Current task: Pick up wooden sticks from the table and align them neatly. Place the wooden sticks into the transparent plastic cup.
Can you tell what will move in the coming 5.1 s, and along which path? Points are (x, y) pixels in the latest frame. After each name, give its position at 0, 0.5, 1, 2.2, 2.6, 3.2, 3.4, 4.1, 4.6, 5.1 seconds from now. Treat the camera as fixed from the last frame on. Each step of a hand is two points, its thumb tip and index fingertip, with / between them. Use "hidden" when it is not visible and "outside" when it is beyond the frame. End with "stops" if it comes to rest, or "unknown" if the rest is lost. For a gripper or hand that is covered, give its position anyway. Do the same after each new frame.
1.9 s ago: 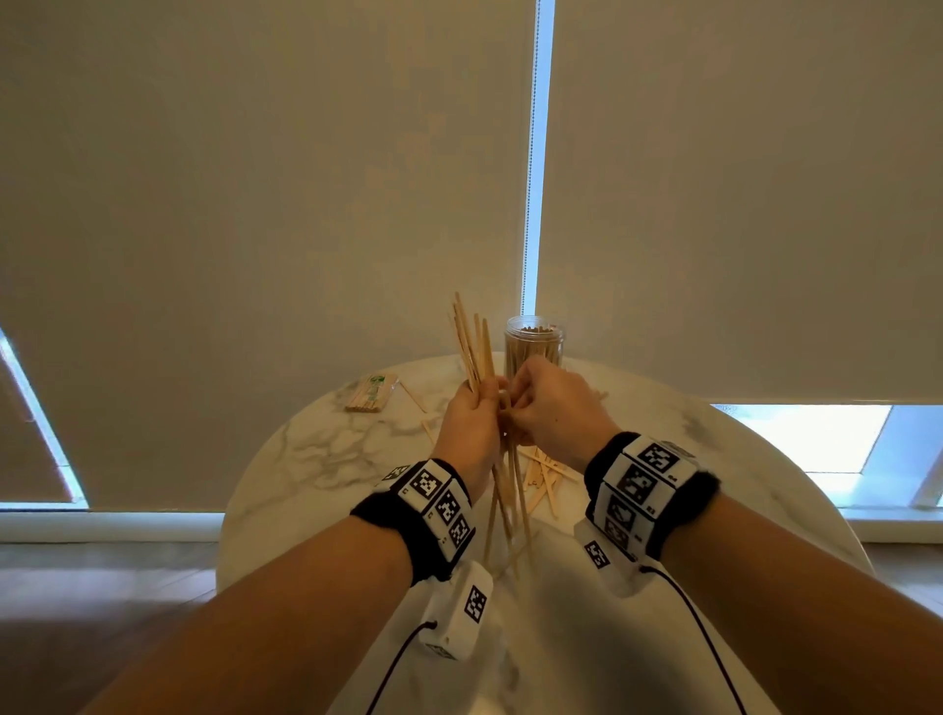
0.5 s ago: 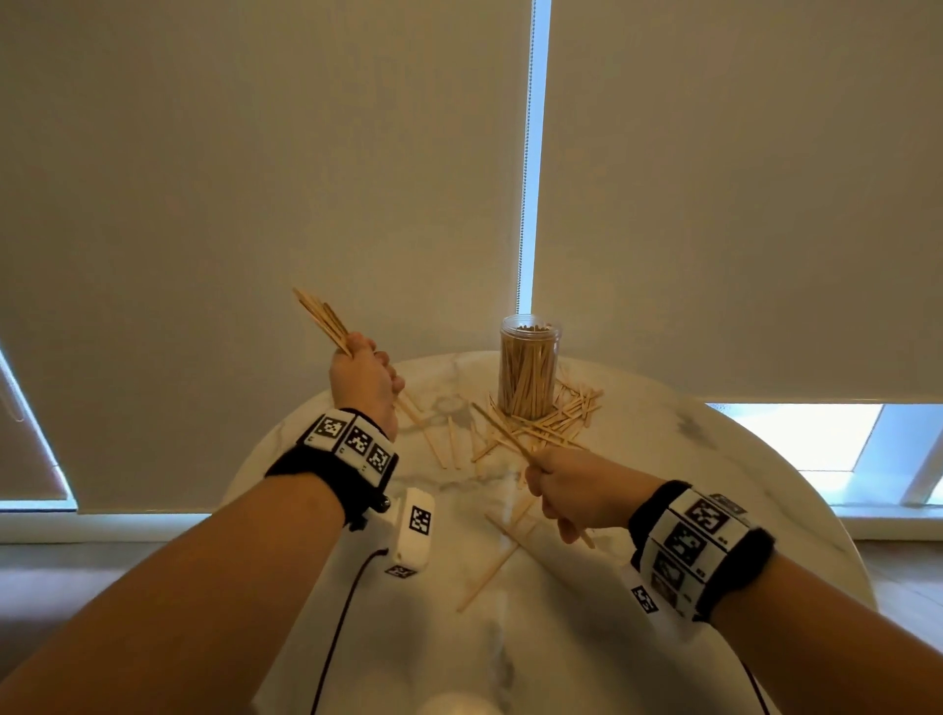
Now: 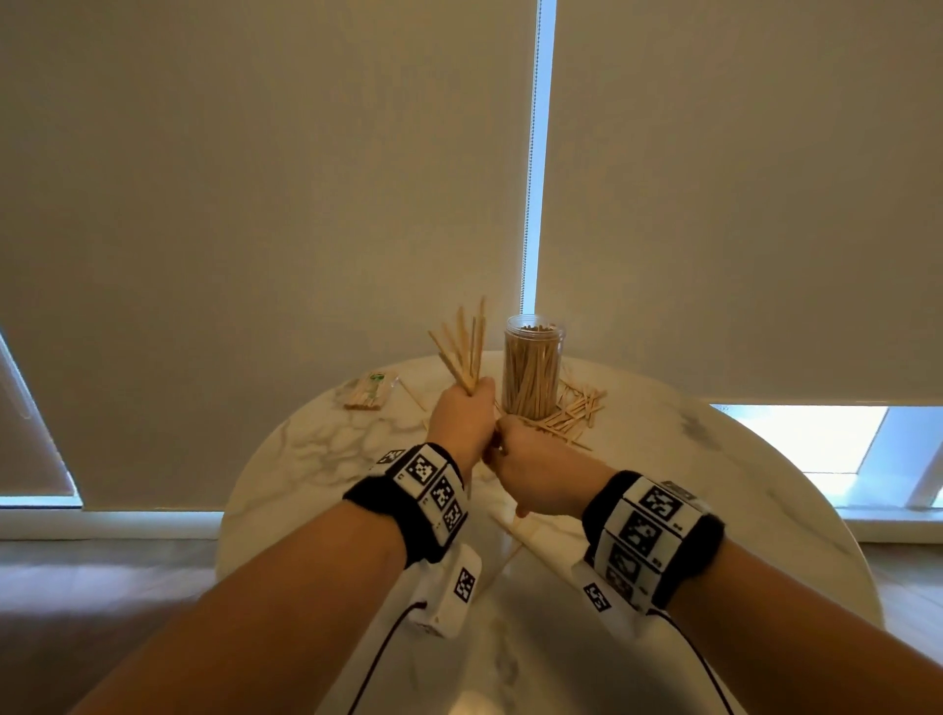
bundle of wooden sticks: (471, 386) (388, 371) (497, 387) (523, 422) (460, 394) (475, 395) (487, 398) (509, 422) (518, 388) (550, 303)
left hand: (489, 373)/(496, 400) (395, 349)/(415, 371) (502, 371)/(532, 404) (552, 406)/(542, 437) (469, 367)/(477, 383) (471, 370)/(493, 383) (503, 381)/(512, 393) (482, 345)/(468, 348) (516, 348)/(516, 393) (543, 334)/(494, 304)
right hand: (490, 455)/(490, 453) (531, 469)/(518, 495) (513, 389)/(515, 411) (523, 359)/(521, 363) (477, 451)/(503, 456) (475, 451)/(476, 449) (499, 457)/(495, 469) (504, 437)/(529, 464) (517, 377)/(528, 393) (543, 299)/(567, 299)

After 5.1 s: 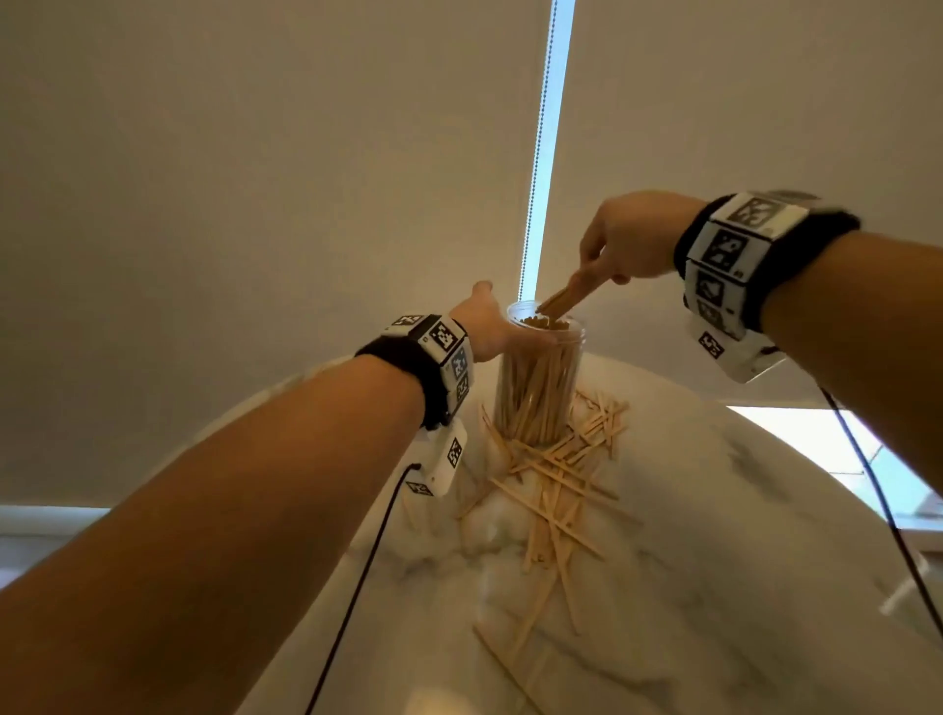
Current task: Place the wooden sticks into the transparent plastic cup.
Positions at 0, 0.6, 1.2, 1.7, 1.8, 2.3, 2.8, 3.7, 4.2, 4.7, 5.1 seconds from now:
bundle of wooden sticks: (575, 290) (543, 337) hidden hidden hidden hidden hidden hidden hidden hidden hidden
bundle of wooden sticks: hidden hidden hidden hidden hidden hidden hidden (598, 559) (605, 579) (589, 550) (528, 524)
left hand: (561, 336)/(490, 285) (551, 370)/(513, 311) (551, 395)/(501, 342) outside outside (436, 563)/(438, 569) (380, 449)/(376, 453) (444, 497)/(430, 472) (423, 540)/(414, 526) (425, 539)/(415, 541) (467, 477)/(486, 494)
right hand: (565, 284)/(600, 286) (541, 330)/(538, 327) (542, 300)/(547, 315) outside outside (526, 606)/(528, 631) (582, 493)/(606, 524) (566, 526)/(582, 514) (597, 559)/(618, 569) (579, 568)/(597, 571) (524, 537)/(524, 536)

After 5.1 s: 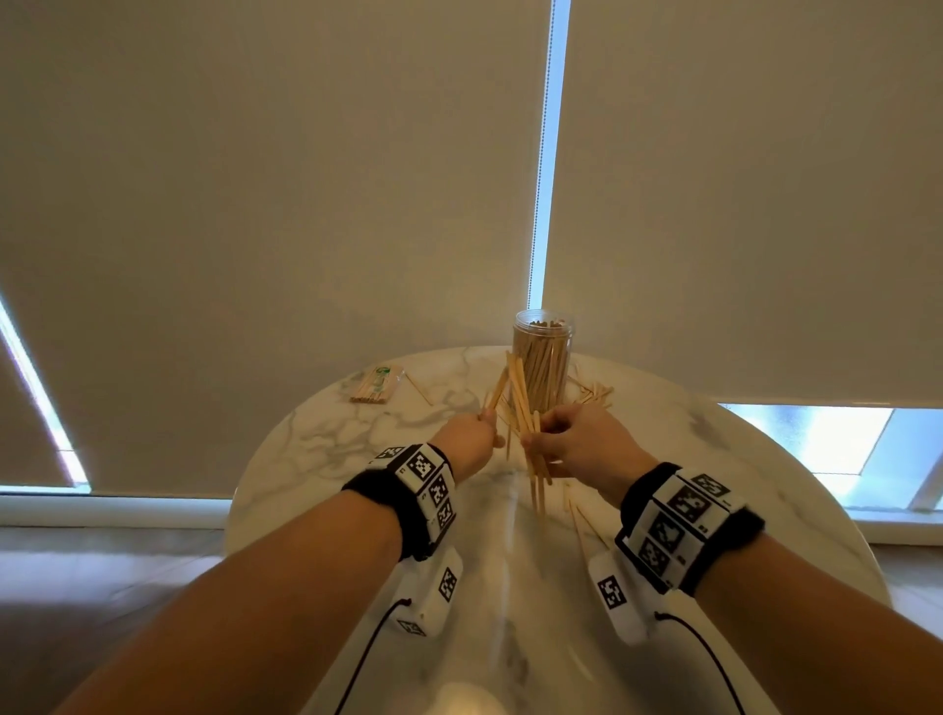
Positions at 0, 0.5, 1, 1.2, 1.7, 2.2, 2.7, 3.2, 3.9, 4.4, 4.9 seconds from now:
bundle of wooden sticks: (528, 431) (516, 425) (513, 416) (497, 409) (529, 448) (489, 407) (424, 385) (427, 358) (441, 395) (475, 418) (492, 459)
left hand: (491, 413)/(503, 428) (503, 385)/(528, 412) (508, 395)/(521, 421) (494, 393)/(514, 417) (565, 425)/(561, 444) (490, 376)/(502, 388) (442, 380)/(435, 399) (430, 375)/(423, 380) (434, 401)/(427, 411) (482, 430)/(479, 443) (508, 463)/(522, 471)
right hand: (525, 437)/(526, 438) (513, 434)/(513, 449) (513, 438)/(521, 439) (503, 429)/(506, 427) (522, 369)/(513, 402) (510, 485)/(510, 488) (568, 519)/(617, 524) (584, 511)/(600, 508) (568, 451)/(583, 457) (585, 499)/(590, 490) (573, 484)/(571, 484)

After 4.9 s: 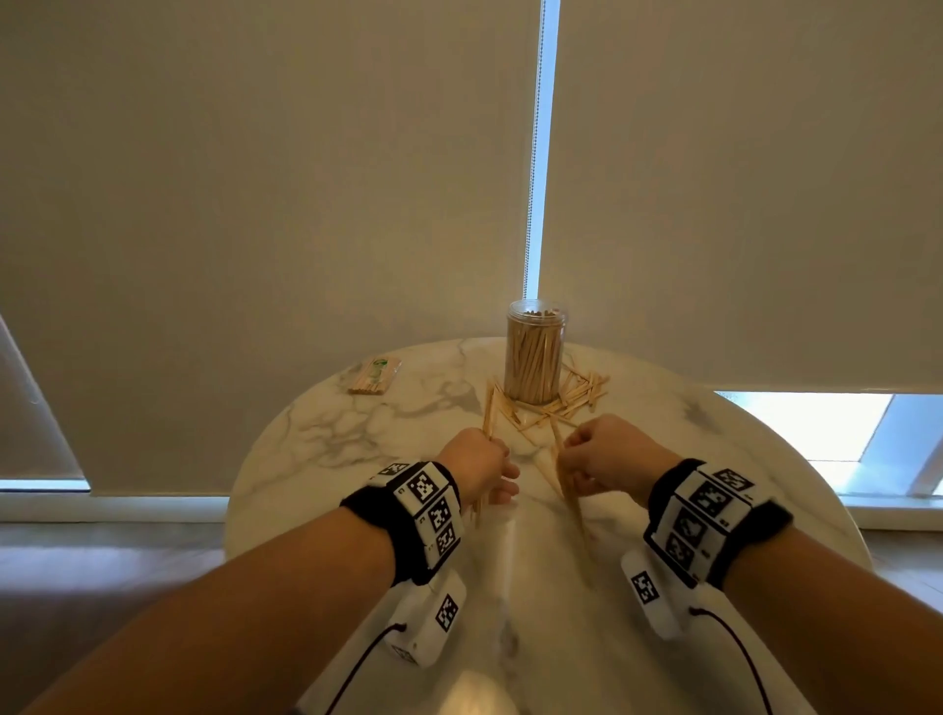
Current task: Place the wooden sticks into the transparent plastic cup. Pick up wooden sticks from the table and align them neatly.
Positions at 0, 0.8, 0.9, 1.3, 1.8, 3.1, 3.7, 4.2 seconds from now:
bundle of wooden sticks: (485, 445) (471, 432) (474, 436) (494, 438) (475, 401) (535, 391) (563, 288) (537, 321)
left hand: (501, 448)/(514, 456) (492, 386)/(496, 413) (484, 393)/(496, 414) (498, 401)/(526, 414) (498, 377)/(501, 405) (498, 344)/(529, 375) (547, 329)/(496, 295) (551, 340)/(513, 300)
right hand: (564, 468)/(562, 468) (567, 512)/(577, 523) (559, 492)/(567, 502) (506, 433)/(505, 444) (504, 478)/(514, 490) (552, 357)/(570, 405) (564, 254)/(586, 273) (524, 302)/(542, 306)

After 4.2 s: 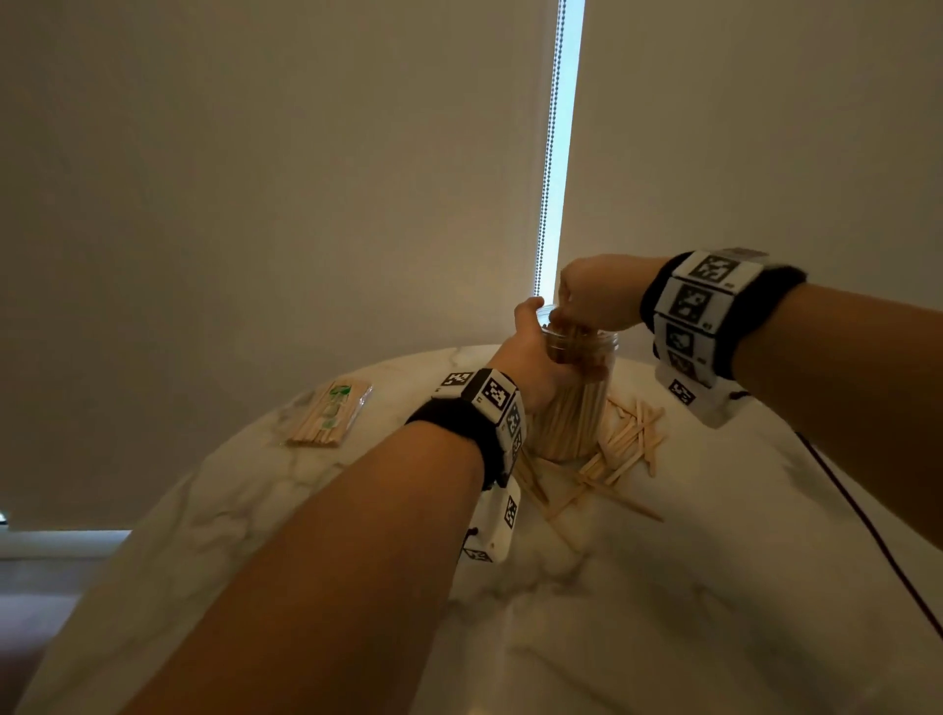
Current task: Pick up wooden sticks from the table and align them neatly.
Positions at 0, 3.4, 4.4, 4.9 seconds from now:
bundle of wooden sticks: hidden (626, 546) (471, 492) (492, 504)
left hand: (598, 372)/(533, 303) (500, 526)/(508, 558) (458, 416)/(484, 436) (539, 460)/(539, 507)
right hand: (553, 308)/(579, 313) (610, 562)/(623, 591) (501, 655)/(527, 593) (582, 608)/(555, 561)

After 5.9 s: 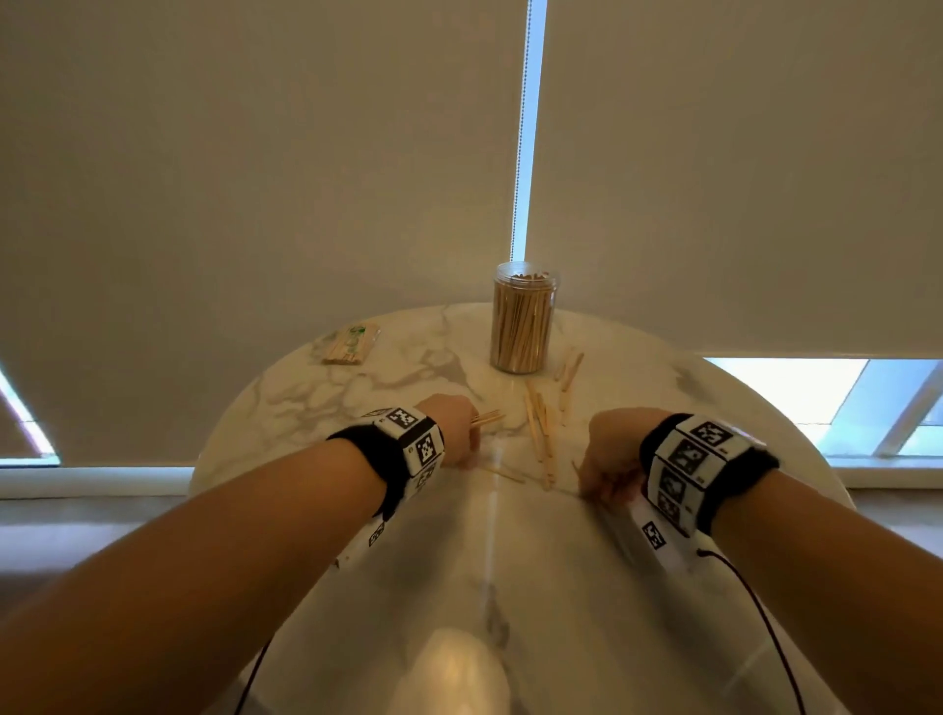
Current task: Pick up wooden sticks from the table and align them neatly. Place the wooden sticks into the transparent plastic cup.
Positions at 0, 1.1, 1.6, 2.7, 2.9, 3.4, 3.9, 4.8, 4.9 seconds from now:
bundle of wooden sticks: (469, 425) (520, 416) (470, 357) (521, 390) (532, 385) (519, 358) (552, 239) (534, 284) (535, 284)
left hand: (464, 456)/(473, 451) (559, 386)/(550, 409) (465, 314)/(481, 331) (533, 351)/(521, 381) (546, 353)/(529, 378) (503, 317)/(513, 352) (539, 286)/(492, 246) (549, 304)/(503, 270) (551, 305)/(502, 267)
right hand: (590, 489)/(600, 494) (519, 324)/(504, 365) (478, 426)/(482, 411) (512, 427)/(545, 426) (532, 411)/(551, 398) (532, 328)/(553, 376) (555, 215)/(580, 236) (524, 256)/(536, 256) (534, 253)/(534, 250)

